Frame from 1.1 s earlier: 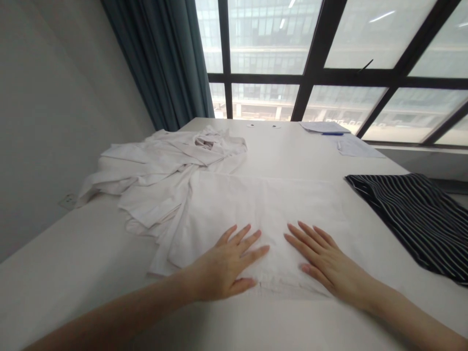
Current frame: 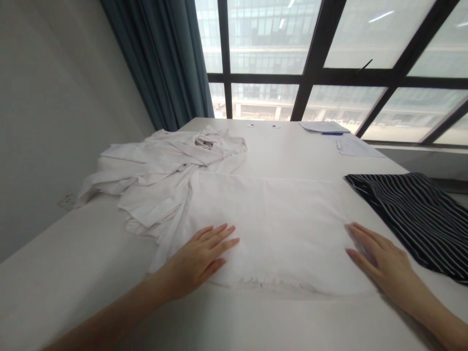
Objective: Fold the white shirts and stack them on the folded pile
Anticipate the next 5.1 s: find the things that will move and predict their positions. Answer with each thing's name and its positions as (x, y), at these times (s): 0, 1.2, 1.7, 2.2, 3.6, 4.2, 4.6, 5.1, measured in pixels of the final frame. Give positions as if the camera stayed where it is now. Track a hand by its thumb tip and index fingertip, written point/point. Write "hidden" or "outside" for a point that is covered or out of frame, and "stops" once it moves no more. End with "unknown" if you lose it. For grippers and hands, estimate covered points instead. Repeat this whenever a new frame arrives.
white shirt: (265, 232) (279, 240) (237, 249) (217, 225) (227, 224) (229, 225) (228, 227) (246, 244)
left hand: (223, 258)/(239, 242) (249, 188)/(266, 195) (233, 182)/(234, 174) (202, 189)/(199, 181) (201, 188)/(199, 186) (199, 182)/(197, 177) (235, 195)/(238, 186) (258, 221)/(261, 203)

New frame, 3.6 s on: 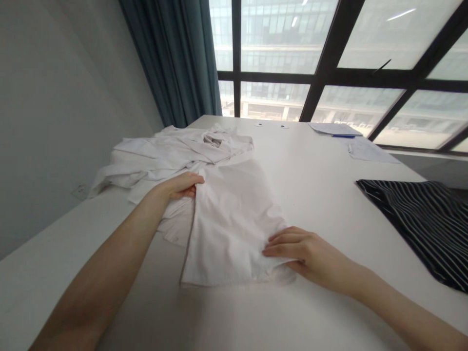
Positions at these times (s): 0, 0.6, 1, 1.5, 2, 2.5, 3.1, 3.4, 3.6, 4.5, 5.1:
white shirt: (233, 222) (234, 224) (234, 225) (250, 243) (263, 251) (263, 250) (273, 252) (275, 253) (274, 251) (279, 249) (279, 248)
left hand: (209, 185)/(207, 183) (206, 179)/(204, 174) (242, 194)/(245, 185) (264, 221)/(268, 203) (247, 193)/(249, 179) (234, 181)/(232, 180) (245, 187)/(240, 182) (241, 190)/(240, 185) (235, 183)/(231, 180) (230, 189)/(232, 186) (229, 202)/(232, 189)
right hand: (282, 259)/(261, 259) (294, 275)/(259, 269) (284, 284)/(256, 269) (313, 322)/(277, 293) (297, 186)/(291, 174) (282, 184)/(284, 184) (296, 192)/(291, 186) (292, 186)/(290, 187) (291, 184)/(291, 184) (296, 186)/(295, 185) (297, 185)/(295, 182)

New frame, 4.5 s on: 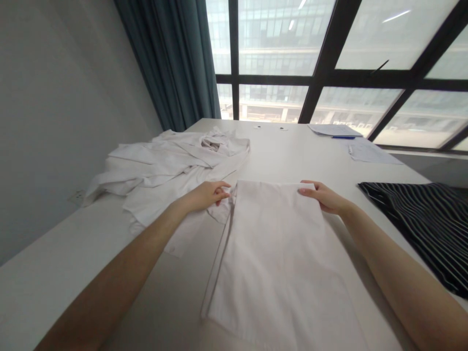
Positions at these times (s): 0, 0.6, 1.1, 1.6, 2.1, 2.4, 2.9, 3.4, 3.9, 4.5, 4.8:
white shirt: (282, 258) (282, 258) (281, 259) (279, 261) (278, 262) (277, 262) (277, 263) stops
left hand: (229, 195)/(231, 192) (229, 208)/(231, 195) (194, 208)/(198, 210) (240, 196)/(236, 183) (239, 197)/(240, 188) (238, 194)/(238, 188) (238, 192)/(236, 189) (234, 187)/(232, 188) (234, 186)/(234, 190) (232, 189)/(233, 187) (239, 194)/(247, 188)
right hand: (298, 192)/(297, 190) (298, 190)/(297, 187) (296, 190)/(296, 187) (292, 189)/(294, 191) (290, 188)/(295, 190) (291, 192)/(293, 192) (293, 185)/(296, 197) (295, 183)/(299, 194) (296, 182)/(303, 195) (290, 186)/(296, 183) (284, 193)/(279, 187)

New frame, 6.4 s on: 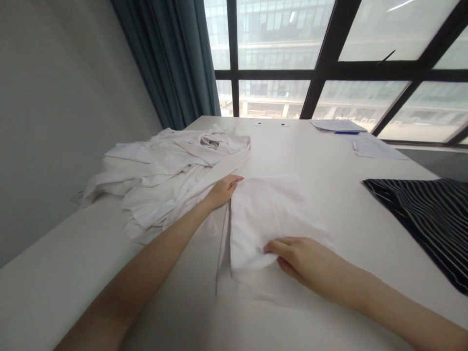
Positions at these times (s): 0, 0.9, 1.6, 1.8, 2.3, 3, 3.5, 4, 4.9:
white shirt: (272, 232) (273, 238) (276, 244) (295, 233) (296, 234) (299, 212) (303, 215) (303, 215) (300, 227)
left hand: (236, 184)/(244, 180) (234, 184)/(241, 180) (233, 187)/(240, 181) (236, 186)/(242, 182) (236, 190)/(252, 188) (258, 210)/(265, 209) (260, 223)/(269, 215) (258, 216)/(262, 217) (250, 218)/(261, 207)
right hand: (279, 260)/(264, 261) (266, 319)/(249, 299) (305, 208)/(300, 188) (312, 194)/(311, 173) (326, 209)/(313, 193) (307, 268)/(302, 259) (318, 238)/(327, 252) (339, 272)/(322, 260) (321, 294)/(297, 274)

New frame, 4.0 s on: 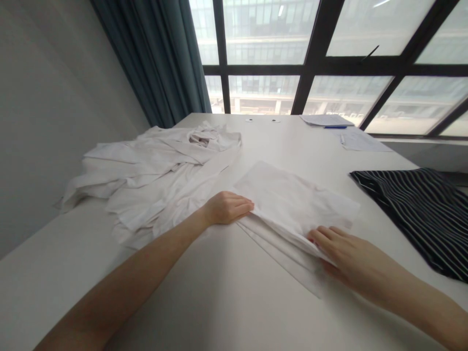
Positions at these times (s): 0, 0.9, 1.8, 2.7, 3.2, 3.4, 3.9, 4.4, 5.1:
white shirt: (292, 209) (290, 220) (285, 224) (285, 203) stops
left hand: (249, 212)/(253, 213) (242, 214)/(252, 203) (254, 229)/(267, 215) (250, 213)/(262, 208) (248, 208)/(259, 209) (250, 214)/(257, 211) (233, 186)/(239, 179) (232, 182)/(235, 175) (248, 214)/(247, 207)
right hand: (327, 261)/(311, 251) (310, 284)/(287, 266) (301, 272)/(291, 275) (314, 236)/(317, 238) (324, 244)/(316, 243) (319, 249)/(317, 252) (301, 262)/(289, 241) (299, 251)/(300, 251) (302, 249)/(306, 251)

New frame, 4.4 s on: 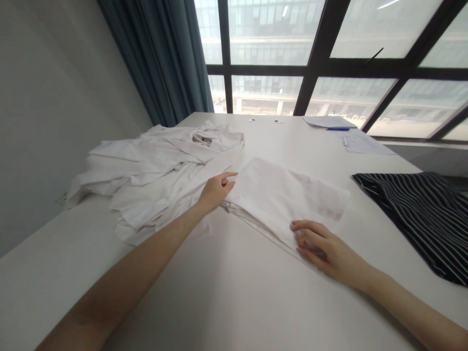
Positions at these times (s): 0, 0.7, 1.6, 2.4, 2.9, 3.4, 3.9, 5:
left hand: (234, 182)/(237, 175) (251, 214)/(249, 207) (251, 218)/(241, 212) (253, 218)/(262, 202) (248, 207)/(254, 192) (243, 195)/(250, 188) (223, 175)/(227, 172) (223, 191)/(227, 180)
right hand: (301, 252)/(302, 252) (304, 250)/(308, 253) (306, 257)/(307, 261) (302, 262)/(284, 235) (304, 272)/(300, 265) (307, 260)/(305, 267) (306, 258)/(304, 262) (316, 249)/(316, 253)

